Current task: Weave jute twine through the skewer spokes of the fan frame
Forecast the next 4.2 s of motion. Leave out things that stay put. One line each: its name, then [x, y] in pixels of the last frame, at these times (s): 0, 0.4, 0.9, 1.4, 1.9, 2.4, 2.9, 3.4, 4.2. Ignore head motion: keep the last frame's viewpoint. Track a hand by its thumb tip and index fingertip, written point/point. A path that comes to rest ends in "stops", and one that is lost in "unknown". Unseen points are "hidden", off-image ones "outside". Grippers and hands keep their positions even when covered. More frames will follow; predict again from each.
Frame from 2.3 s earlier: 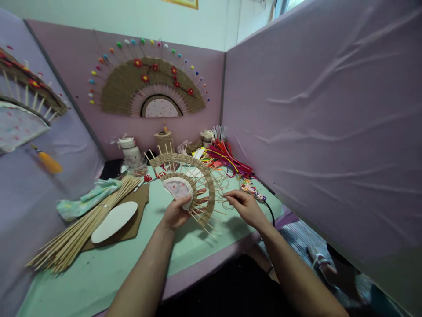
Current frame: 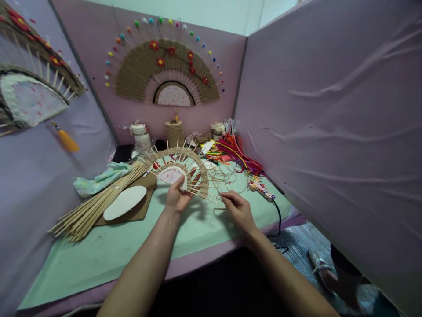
half-woven skewer fan frame: [178, 168] [181, 169] [177, 168] [176, 166] [172, 164] [175, 168] [191, 174] [190, 174] [189, 171]
left hand: [184, 176]/[190, 168] [187, 177]/[194, 170] [183, 176]/[190, 168] [184, 175]/[192, 169] [189, 176]/[193, 169] [183, 175]/[188, 169] [201, 186]/[204, 173] [203, 191]/[212, 179] [198, 182]/[209, 175]
right hand: [222, 199]/[218, 196] [216, 204]/[210, 202] [218, 204]/[214, 201] [219, 207]/[211, 202] [219, 204]/[212, 200] [213, 206]/[210, 206] [217, 201]/[217, 207] [217, 205]/[213, 206] [221, 201]/[219, 202]

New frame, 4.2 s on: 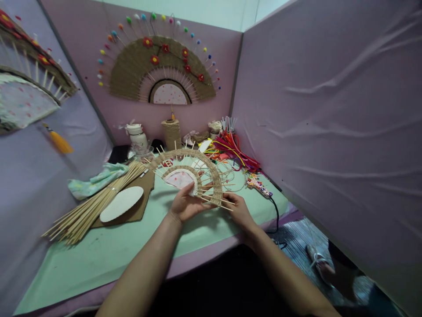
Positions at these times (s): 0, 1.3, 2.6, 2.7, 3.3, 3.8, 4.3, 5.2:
left hand: [195, 182]/[206, 174] [201, 187]/[208, 174] [195, 183]/[205, 173] [196, 183]/[204, 173] [188, 180]/[199, 170] [191, 182]/[201, 171] [196, 190]/[203, 179] [197, 192]/[208, 185]
right hand: [219, 199]/[217, 201] [222, 177]/[221, 180] [222, 174]/[218, 178] [220, 176]/[218, 179] [227, 186]/[205, 188] [211, 194]/[210, 197] [219, 188]/[219, 191] [224, 190]/[225, 194]

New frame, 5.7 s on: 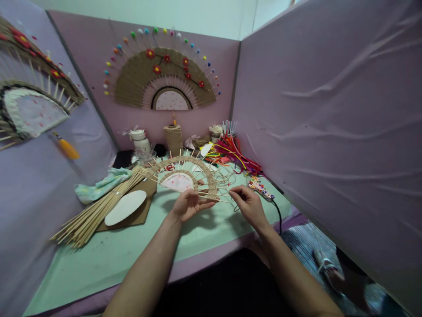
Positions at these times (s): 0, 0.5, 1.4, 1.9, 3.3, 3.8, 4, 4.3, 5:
half-woven skewer fan frame: [184, 175] [190, 177] [191, 176] [202, 182] [181, 171] [189, 173] [190, 175] [191, 172] [184, 176]
left hand: [200, 195]/[209, 189] [200, 200]/[209, 188] [201, 203]/[209, 192] [201, 210]/[210, 202] [178, 178]/[176, 177] [181, 183]/[182, 180] [190, 192]/[190, 177] [191, 186]/[188, 177] [174, 181]/[178, 179]
right hand: [230, 192]/[230, 194] [224, 192]/[226, 197] [228, 196]/[237, 200] [227, 202]/[230, 205] [188, 162]/[187, 165] [198, 167]/[196, 169] [198, 173]/[196, 175] [197, 176]/[195, 177] [188, 188]/[186, 183]

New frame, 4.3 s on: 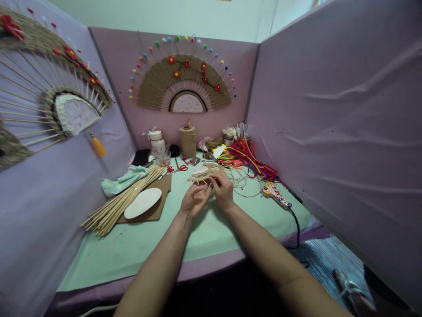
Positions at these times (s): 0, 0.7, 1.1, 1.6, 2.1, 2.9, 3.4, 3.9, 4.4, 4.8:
half-woven skewer fan frame: [206, 173] [198, 177] [198, 178] [198, 176] [196, 191] [190, 156] [194, 157] [194, 157] [200, 157] [198, 158]
loose jute twine: [243, 183] [236, 181] [236, 181] [235, 180] [236, 182] [241, 183] [244, 183] [247, 184] stops
left hand: [205, 187]/[202, 178] [188, 181]/[192, 179] [194, 182]/[195, 181] [195, 184]/[195, 180] [191, 207]/[192, 198] [189, 174]/[184, 167] [190, 174]/[188, 168] [188, 174]/[187, 167] [193, 177]/[192, 167] [190, 175]/[190, 167]
right hand: [211, 177]/[208, 178] [201, 189]/[199, 184] [202, 192]/[200, 190] [206, 192]/[205, 195] [208, 215]/[205, 215] [209, 178]/[209, 181] [211, 176]/[212, 180] [218, 173]/[217, 175] [220, 171]/[221, 175] [218, 173]/[218, 177]

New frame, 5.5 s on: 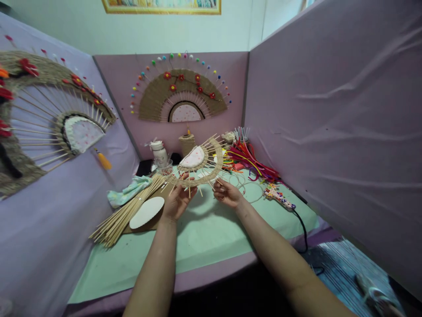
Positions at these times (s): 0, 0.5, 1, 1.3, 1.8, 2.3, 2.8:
half-woven skewer fan frame: [197, 165] [197, 167] [192, 167] [192, 167] [191, 168] stops
left hand: [182, 182]/[186, 175] [179, 183]/[184, 175] [175, 182]/[180, 174] [174, 182]/[181, 174] [172, 183]/[179, 175] stops

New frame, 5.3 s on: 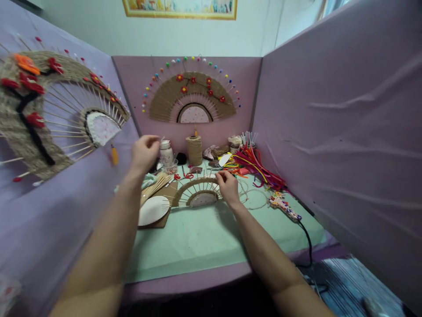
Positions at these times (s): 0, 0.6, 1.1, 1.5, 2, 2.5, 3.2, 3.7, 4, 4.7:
half-woven skewer fan frame: [198, 191] [203, 191] [204, 191] [206, 191] [207, 191] [208, 191] [211, 180] [211, 176] [206, 179] [210, 183]
loose jute twine: [250, 194] [252, 195] [252, 195] [253, 194] [255, 194] [257, 195] [256, 195] [240, 192] [236, 194] [249, 199]
left hand: [159, 144]/[159, 140] [205, 178]/[207, 174] [201, 175]/[208, 165] [217, 178]/[210, 176] [220, 181]/[216, 177] [217, 180]/[216, 181] [213, 169]/[212, 172] [204, 165]/[206, 170] [199, 170]/[201, 173] [202, 173]/[206, 178]
right hand: [217, 173]/[216, 176] [218, 177]/[218, 177] [221, 180]/[216, 177] [221, 180]/[216, 176] [224, 181]/[224, 180] [232, 173]/[229, 174] [231, 174]/[230, 177] [238, 173]/[238, 176] [240, 168]/[241, 171] [238, 179]/[238, 183]

